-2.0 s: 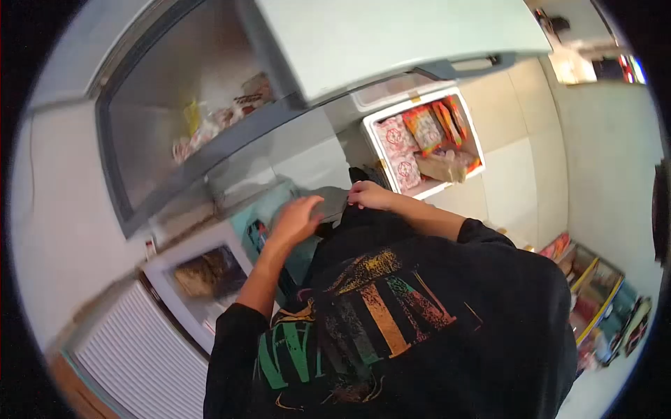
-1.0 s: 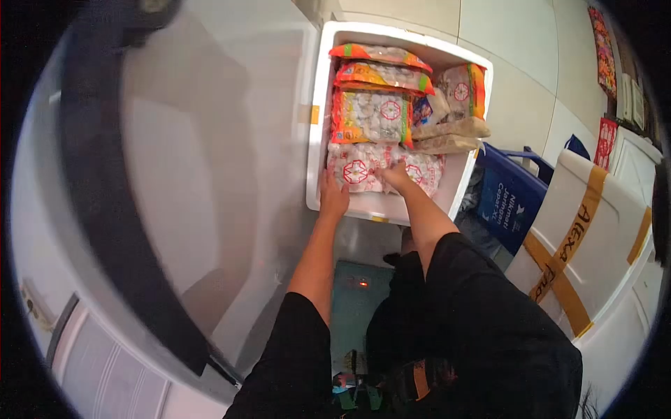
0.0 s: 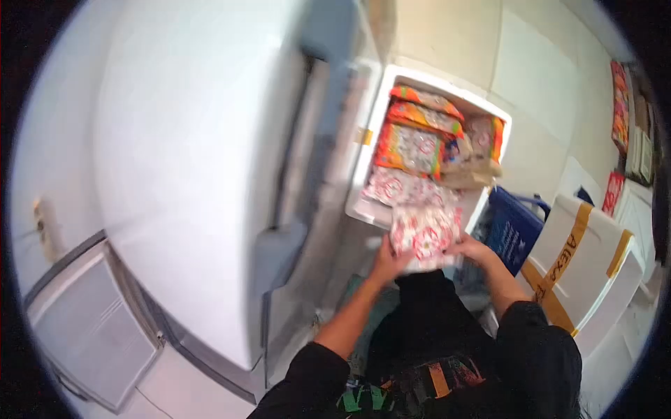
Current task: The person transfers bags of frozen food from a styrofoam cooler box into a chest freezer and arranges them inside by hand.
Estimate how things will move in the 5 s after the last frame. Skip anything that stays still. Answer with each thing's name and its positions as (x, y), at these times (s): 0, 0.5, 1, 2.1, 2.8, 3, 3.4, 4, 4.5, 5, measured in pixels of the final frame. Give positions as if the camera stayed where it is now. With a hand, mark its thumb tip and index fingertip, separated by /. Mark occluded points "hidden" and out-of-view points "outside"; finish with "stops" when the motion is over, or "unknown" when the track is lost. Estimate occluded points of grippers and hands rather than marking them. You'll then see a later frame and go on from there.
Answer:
clear bag of frozen meatballs with red logo: (426, 239) (331, 410) outside outside outside outside outside outside outside outside
left hand: (412, 252)/(400, 235) outside/(321, 409) outside outside outside outside outside outside outside outside/(419, 416)
right hand: (445, 252)/(445, 234) (346, 413)/(330, 392) outside outside outside outside outside outside outside outside/(387, 411)

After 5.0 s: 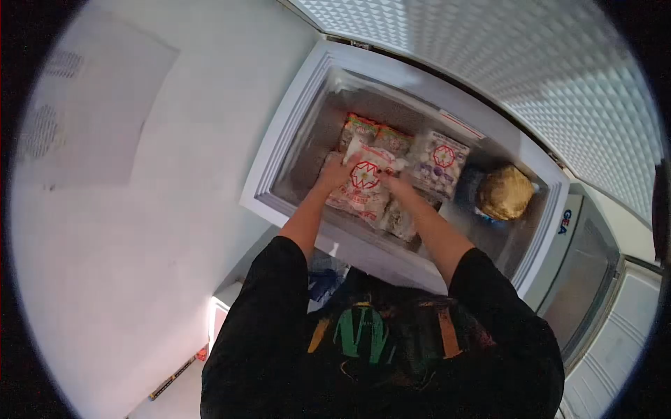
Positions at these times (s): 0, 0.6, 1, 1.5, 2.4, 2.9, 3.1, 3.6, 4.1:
clear bag of frozen meatballs with red logo: (365, 180) (338, 176) (339, 166) (338, 175) stops
left hand: (357, 156)/(345, 155) (330, 170)/(325, 161) (345, 166)/(343, 155) (350, 167)/(363, 153) (399, 212)/(415, 202) (397, 209)/(397, 226) (436, 320)/(456, 271) (431, 273)/(434, 256) (436, 259)/(437, 255)
right hand: (376, 172)/(390, 171) (343, 175)/(356, 176) (341, 192)/(346, 191) (413, 199)/(412, 199) (455, 242)/(442, 231) (498, 281)/(486, 290) (538, 351)/(515, 358) (464, 298)/(462, 292) (456, 299)/(454, 296)

